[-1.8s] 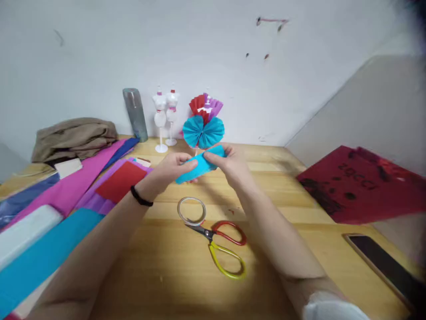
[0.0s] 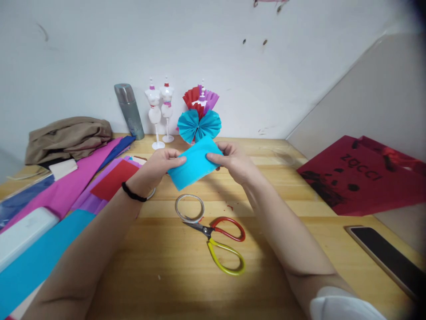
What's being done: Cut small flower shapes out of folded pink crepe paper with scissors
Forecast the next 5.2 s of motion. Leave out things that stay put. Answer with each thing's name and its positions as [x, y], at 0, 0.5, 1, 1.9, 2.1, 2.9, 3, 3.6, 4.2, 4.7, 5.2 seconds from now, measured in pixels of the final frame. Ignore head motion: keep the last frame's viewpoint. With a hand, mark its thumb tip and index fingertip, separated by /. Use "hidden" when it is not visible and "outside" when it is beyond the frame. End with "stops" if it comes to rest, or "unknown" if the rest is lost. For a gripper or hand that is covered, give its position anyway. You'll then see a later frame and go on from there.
small turquoise crepe paper piece: [195, 163] [197, 155] [196, 163] [197, 165] [198, 167] [198, 175] [197, 175] [199, 175] [194, 168] [195, 180] [198, 182]
right hand: [203, 156]/[207, 157] [205, 144]/[206, 161] [195, 157]/[205, 165] [189, 163]/[204, 170] [190, 166]/[205, 171] [187, 173]/[203, 169] [188, 175]/[201, 170] [195, 163]/[205, 168] [200, 154]/[209, 160] [192, 167]/[194, 160] [194, 169]/[197, 162]

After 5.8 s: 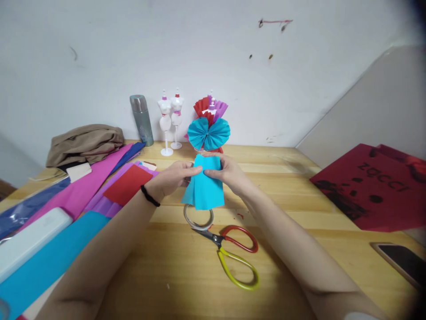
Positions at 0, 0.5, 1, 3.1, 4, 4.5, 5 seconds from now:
small turquoise crepe paper piece: [206, 183] [209, 183] [207, 187] [133, 193] [151, 219] stops
pale pink crepe paper strip: [79, 171] [79, 171] [79, 171] [148, 137] [223, 167] [223, 189] [223, 185]
left hand: [205, 167]/[205, 177] [187, 162]/[185, 174] [148, 174]/[147, 169] [152, 129]/[153, 128] [207, 169]/[205, 165] [208, 163]/[201, 170] [201, 151]/[204, 154]
right hand: [204, 171]/[201, 158] [208, 169]/[205, 154] [204, 171]/[201, 160] [157, 189]/[156, 173] [217, 165]/[219, 161] [225, 167]/[229, 176] [233, 156]/[227, 163]

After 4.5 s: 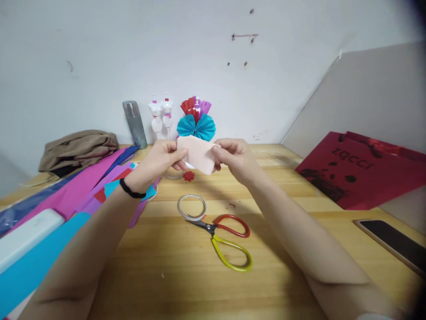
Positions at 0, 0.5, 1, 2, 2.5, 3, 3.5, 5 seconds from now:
pale pink crepe paper strip: [197, 154] [196, 150] [210, 162] [201, 158] [197, 160] [194, 156] [200, 162] [184, 155]
left hand: [194, 152]/[189, 160] [187, 141]/[190, 145] [198, 153]/[204, 153] [191, 148]/[184, 151] [180, 136]/[171, 140] [188, 137]/[178, 145] [185, 139]/[180, 147] [178, 132]/[173, 139]
right hand: [206, 149]/[213, 161] [213, 139]/[211, 150] [206, 148]/[200, 145] [209, 156]/[205, 144] [205, 159]/[201, 151] [200, 164]/[196, 144] [205, 150]/[214, 156] [204, 160]/[199, 142]

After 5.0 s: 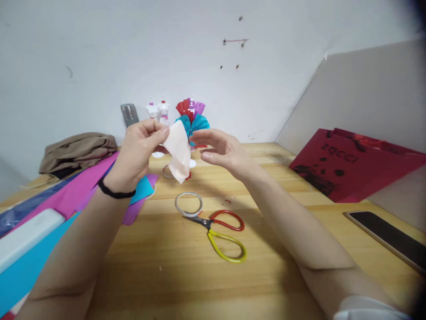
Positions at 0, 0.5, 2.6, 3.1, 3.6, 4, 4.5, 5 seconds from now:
pale pink crepe paper strip: [178, 151] [182, 166] [198, 175] [196, 177] [198, 176] [196, 171] [201, 173] [202, 175]
right hand: [197, 156]/[193, 140] [191, 174]/[182, 157] [198, 153]/[200, 141] [200, 158]/[196, 145] [204, 145]/[205, 149] [203, 139]/[207, 145] [210, 132]/[214, 141] unknown

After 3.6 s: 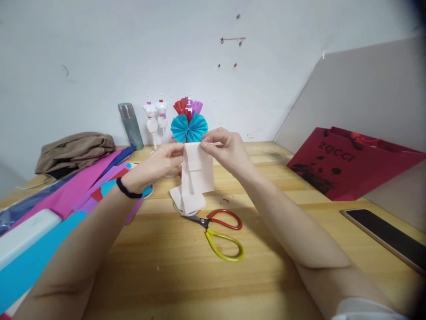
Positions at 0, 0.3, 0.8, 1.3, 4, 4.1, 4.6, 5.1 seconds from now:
pale pink crepe paper strip: [195, 175] [194, 170] [198, 172] [199, 175] [167, 156] [166, 166] [170, 163] [177, 171]
left hand: [193, 159]/[198, 156] [194, 145]/[203, 150] [205, 150]/[207, 153] [209, 164]/[208, 167] [158, 125]/[159, 134] [166, 126]/[164, 136] [176, 132]/[172, 143] [178, 148]/[182, 147]
right hand: [201, 144]/[202, 148] [200, 138]/[204, 144] [206, 131]/[211, 140] unknown

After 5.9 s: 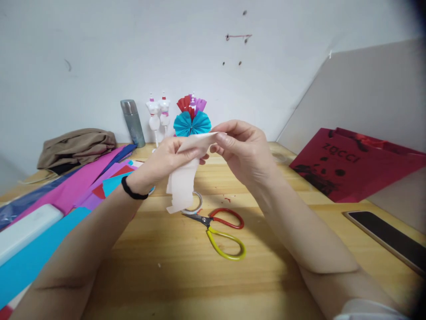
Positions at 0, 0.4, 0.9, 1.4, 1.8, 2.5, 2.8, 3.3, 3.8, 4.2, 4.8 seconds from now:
pale pink crepe paper strip: [186, 167] [191, 168] [192, 163] [167, 148] [164, 153] [170, 146] [173, 149] [181, 160] [182, 159] [181, 158] [182, 162]
scissors with red and yellow handles: [211, 224] [211, 224] [211, 224] [211, 224] [241, 220] [235, 164] [231, 163] [225, 169] [225, 169] [224, 175] [222, 177]
left hand: [209, 149]/[199, 148] [211, 158]/[213, 153] [211, 152]/[202, 153] [171, 124]/[169, 126] [173, 136]/[174, 134] [171, 143]/[183, 132] [175, 146]/[187, 134] [181, 158]/[194, 147] [180, 159]/[194, 146] [179, 158]/[194, 143] [183, 162]/[196, 148]
right hand: [211, 134]/[215, 134] [207, 134]/[213, 136] [212, 128]/[216, 131] [228, 228]/[208, 218] [250, 244]/[228, 222] [260, 157]/[221, 171] [252, 155]/[214, 168] [238, 155]/[207, 175] [237, 161]/[212, 176] [225, 167]/[212, 180] [231, 167]/[210, 184]

